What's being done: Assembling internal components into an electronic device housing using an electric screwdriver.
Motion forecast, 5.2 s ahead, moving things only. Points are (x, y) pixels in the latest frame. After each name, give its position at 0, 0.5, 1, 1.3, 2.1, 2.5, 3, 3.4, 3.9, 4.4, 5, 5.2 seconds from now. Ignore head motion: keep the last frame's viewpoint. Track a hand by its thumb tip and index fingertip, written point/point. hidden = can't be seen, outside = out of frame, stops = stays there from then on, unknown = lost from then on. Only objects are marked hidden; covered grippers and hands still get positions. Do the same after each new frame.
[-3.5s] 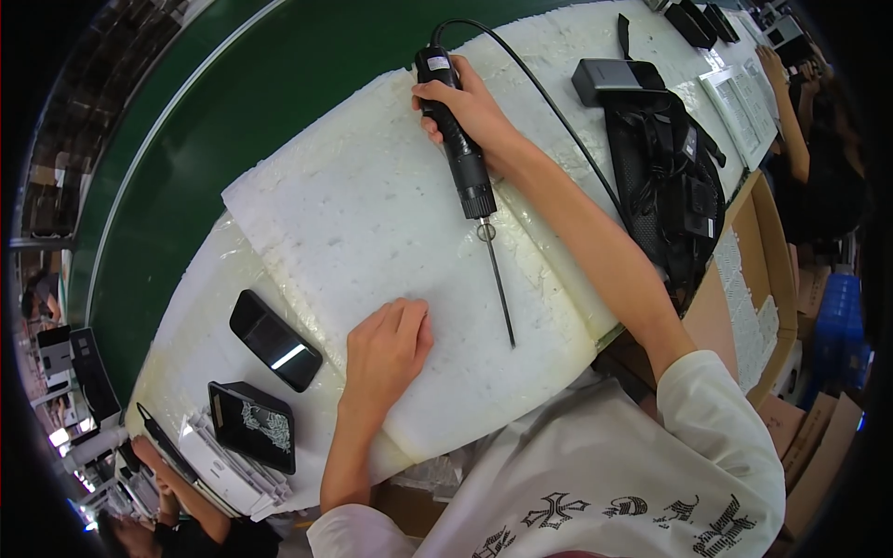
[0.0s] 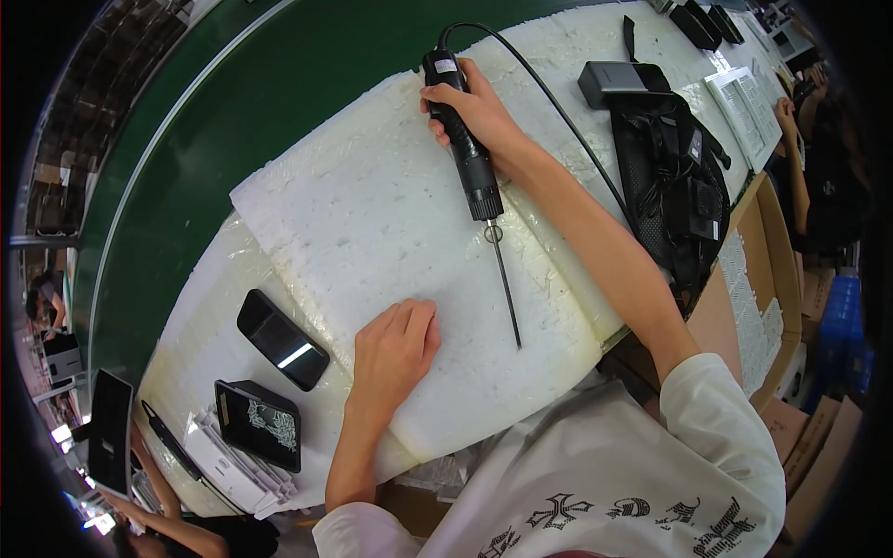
black electric screwdriver: hidden hidden hidden (466, 145) (450, 145) (448, 147) (447, 145) (440, 153) (456, 142) stops
black power adapter with QR label and cable: (705, 211) (705, 211) (705, 211) (705, 211) (705, 211) (705, 211) (705, 211) (705, 211) (705, 211) (694, 203) (689, 204) (718, 195)

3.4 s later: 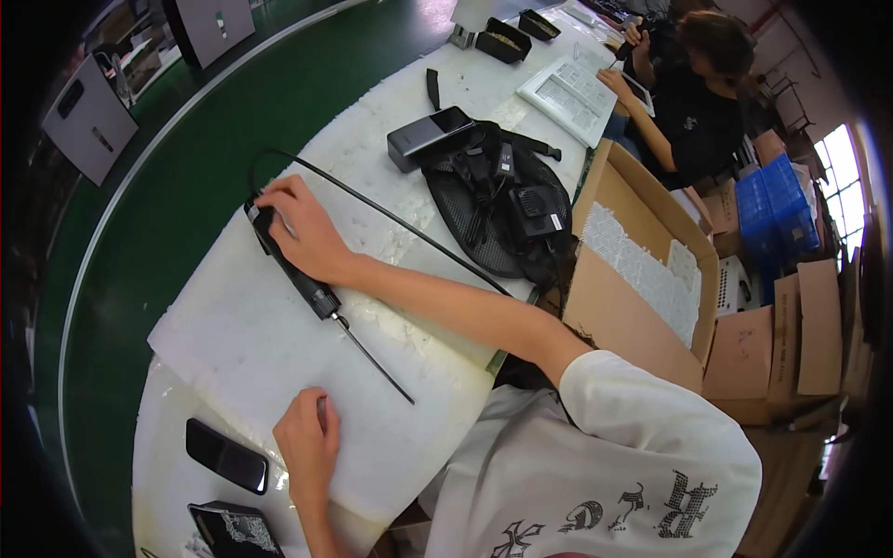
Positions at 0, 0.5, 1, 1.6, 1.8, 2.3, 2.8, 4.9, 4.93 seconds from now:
black power adapter with QR label and cable: (536, 211) (536, 211) (522, 210) (519, 212) (537, 191) (534, 207) (534, 219) stops
left hand: (326, 405)/(320, 400) (334, 403)/(328, 398) (331, 406)/(324, 399) (321, 402)/(317, 402) (325, 403)/(320, 400) (329, 403)/(324, 399) (329, 405)/(322, 400) (236, 410)/(241, 402) (235, 409)/(240, 401)
right hand: (271, 228)/(264, 195) (517, 180)/(497, 154) (520, 212)/(517, 184) (515, 218)/(509, 190) (539, 191)/(527, 168) (545, 175)/(524, 173) (548, 186)/(517, 181) stops

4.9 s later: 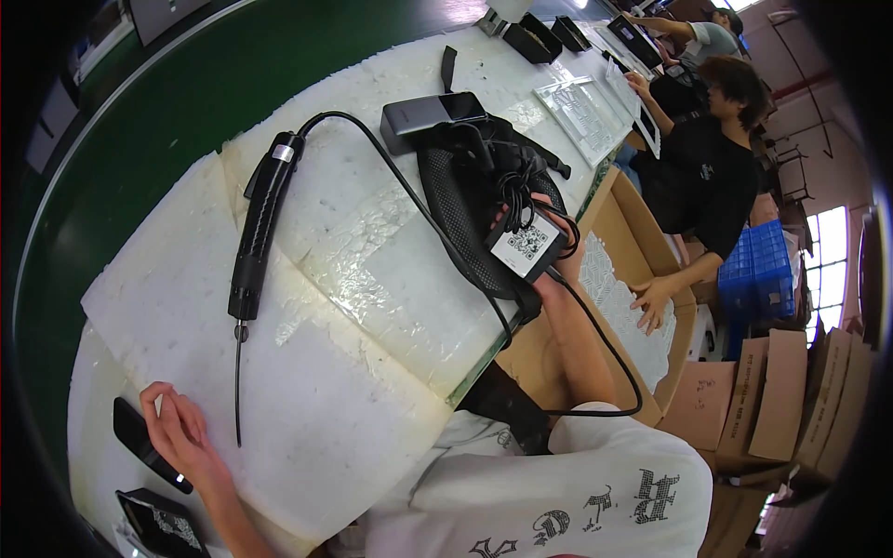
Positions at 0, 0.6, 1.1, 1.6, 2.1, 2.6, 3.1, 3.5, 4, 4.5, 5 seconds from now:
black power adapter with QR label and cable: (529, 246) (529, 248) (528, 249) (526, 246) (515, 245) (525, 245) (537, 239) (545, 233) (552, 233) (552, 233) (543, 236)
left hand: (163, 397)/(169, 387) (163, 394)/(161, 375) (166, 394)/(163, 374) (165, 394)/(164, 374) (172, 395)/(176, 378) (176, 395)/(188, 384) (181, 397)/(191, 390) stops
right hand: (551, 212)/(522, 196) (567, 217)/(538, 210) (565, 216)/(538, 211) (562, 215)/(523, 193) (540, 262)/(543, 204) (516, 249)/(530, 196) (537, 241)/(547, 201) (570, 220)/(555, 207) (573, 209)/(537, 198) (571, 213)/(536, 199) (568, 218)/(541, 206)

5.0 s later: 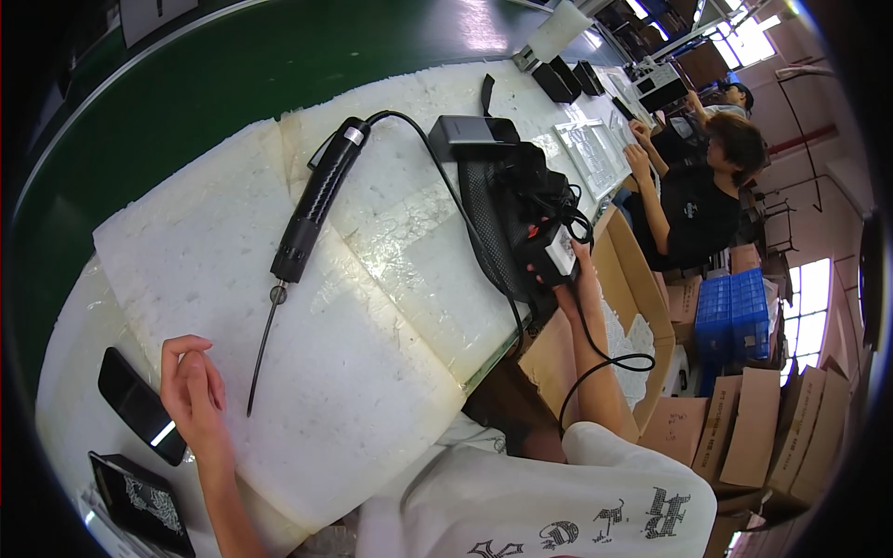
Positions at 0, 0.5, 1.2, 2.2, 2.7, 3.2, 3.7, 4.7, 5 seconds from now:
right hand: (576, 240)/(551, 228) (545, 249)/(557, 223) (535, 267)/(561, 231) (543, 257)/(563, 229) (573, 251)/(562, 226) (570, 253)/(562, 226) (570, 259)/(561, 227) (566, 254)/(566, 229) (559, 256)/(563, 229)

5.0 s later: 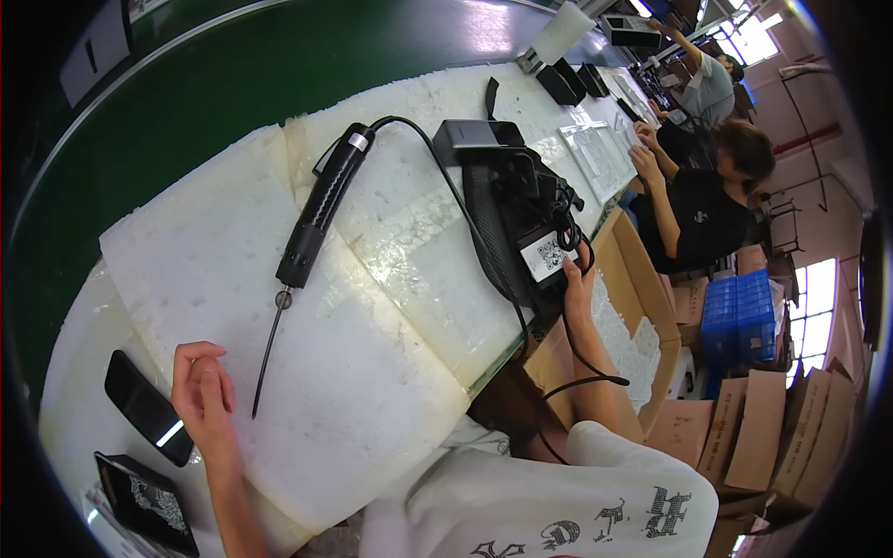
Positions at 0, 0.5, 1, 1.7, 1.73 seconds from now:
black power adapter with QR label and cable: (550, 257) (551, 257) (543, 254) (548, 237) (549, 237)
left hand: (208, 358)/(219, 357) (209, 359)/(220, 359) (216, 355)/(227, 350) (231, 339)/(243, 335) (231, 339)/(243, 335)
right hand: (564, 259)/(568, 232) (570, 259)/(573, 234) (561, 252)/(572, 239) (565, 232)/(568, 220) (565, 232)/(568, 221)

